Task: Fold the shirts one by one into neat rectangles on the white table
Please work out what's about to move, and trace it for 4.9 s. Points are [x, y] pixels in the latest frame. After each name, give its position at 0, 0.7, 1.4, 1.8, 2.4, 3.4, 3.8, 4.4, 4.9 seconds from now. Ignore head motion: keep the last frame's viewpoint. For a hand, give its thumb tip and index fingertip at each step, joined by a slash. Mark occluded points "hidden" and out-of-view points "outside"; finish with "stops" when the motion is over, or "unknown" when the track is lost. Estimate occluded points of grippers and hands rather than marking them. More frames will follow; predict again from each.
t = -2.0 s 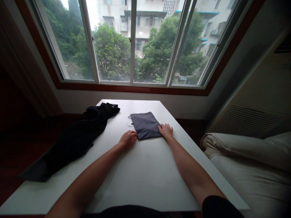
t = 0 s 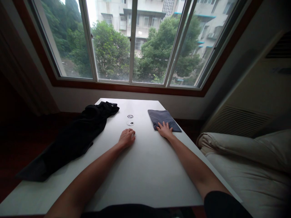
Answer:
folded gray shirt: [163, 119] [161, 119] [162, 112] [167, 113] [173, 114] stops
black polo shirt: [75, 137] [75, 137] [75, 137] [75, 137] [75, 137] [77, 134] [135, 160] [138, 162] [136, 157]
left hand: [135, 137]/[136, 134] [135, 137]/[136, 134] [135, 137]/[136, 134] [135, 137]/[136, 134] [120, 122]/[121, 121] [104, 107]/[107, 107] [134, 138]/[135, 138] [136, 144]/[137, 142] [127, 125]/[129, 123]
right hand: [157, 126]/[159, 123] [157, 127]/[161, 124] [157, 122]/[160, 120] [158, 122]/[160, 120] [162, 121]/[162, 121] [158, 118]/[156, 119] [141, 128]/[139, 124] [139, 134]/[137, 130] [142, 123]/[141, 123]

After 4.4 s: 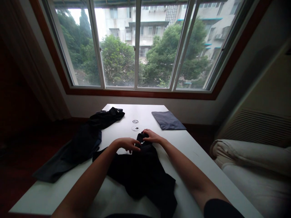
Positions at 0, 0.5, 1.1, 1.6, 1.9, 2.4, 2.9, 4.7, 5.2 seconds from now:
black polo shirt: [142, 170] [139, 164] [136, 158] [140, 154] [142, 151] [129, 143] [133, 140] [141, 92] [134, 138]
left hand: [140, 151]/[141, 148] [131, 130]/[133, 129] [127, 120]/[126, 120] [138, 132]/[140, 128] [137, 131]/[138, 128] [109, 112]/[107, 114] [117, 113]/[115, 112] [42, 33]/[55, 45] unknown
right hand: [143, 140]/[142, 135] [146, 129]/[145, 128] [142, 129]/[144, 130] [148, 117]/[152, 121] [151, 116]/[155, 121] [149, 127]/[146, 125] [160, 117]/[160, 114] [215, 51]/[210, 60] unknown

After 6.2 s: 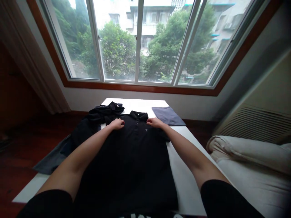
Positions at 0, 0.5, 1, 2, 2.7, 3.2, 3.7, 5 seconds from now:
black polo shirt: [132, 160] [133, 156] [133, 154] [130, 146] [129, 148] [129, 149] [132, 154] [131, 151]
left hand: [124, 126]/[124, 124] [127, 125]/[125, 121] [126, 123]/[124, 120] [147, 148]/[154, 143] [147, 158]/[146, 155] [147, 159]/[145, 155] [173, 186]/[170, 192] [167, 195]/[174, 176]
right hand: [148, 123]/[147, 123] [138, 125]/[141, 121] [142, 122]/[142, 120] [162, 118]/[164, 119] [161, 117]/[161, 117] [161, 118]/[161, 118] [161, 116]/[162, 117] [143, 121]/[147, 117]

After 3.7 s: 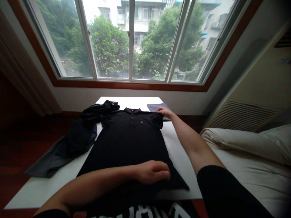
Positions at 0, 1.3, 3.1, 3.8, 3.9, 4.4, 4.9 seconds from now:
black polo shirt: [130, 150] [129, 147] [132, 149] [133, 144] stops
left hand: [169, 175]/[167, 180] [164, 184]/[170, 166] [112, 113]/[109, 110] [124, 118]/[120, 116] [124, 118]/[120, 115] [124, 121]/[123, 117] [123, 116]/[120, 112]
right hand: [156, 112]/[157, 113] [139, 118]/[143, 114] [145, 120]/[146, 116] [144, 119]/[146, 115] [145, 118]/[146, 115] [142, 120]/[144, 117] [142, 116]/[145, 113]

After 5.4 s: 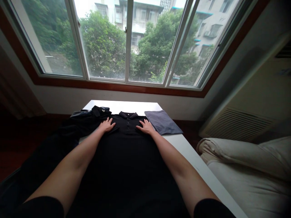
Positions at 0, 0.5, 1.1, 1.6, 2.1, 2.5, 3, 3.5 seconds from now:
left hand: [115, 123]/[112, 119] [112, 118]/[110, 116] [117, 127]/[116, 122] [112, 141]/[108, 132] [113, 189]/[117, 165] [108, 216]/[116, 185] outside/[113, 204] outside
right hand: [136, 127]/[140, 122] [137, 126]/[140, 122] [143, 133]/[144, 128] [144, 142]/[145, 134] [143, 186]/[138, 167] outside/[151, 200] [179, 208]/[172, 185] [177, 165]/[173, 158]

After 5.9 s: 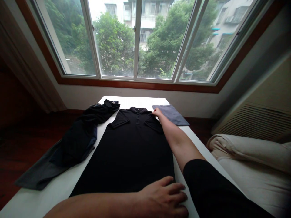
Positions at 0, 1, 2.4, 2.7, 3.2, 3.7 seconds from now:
black polo shirt: [131, 150] [132, 150] [122, 150] [121, 150] [125, 152] [125, 152]
left hand: [182, 217]/[181, 212] outside [122, 216]/[133, 211] [139, 205]/[148, 188] [154, 217]/[164, 192] [156, 214]/[168, 199]

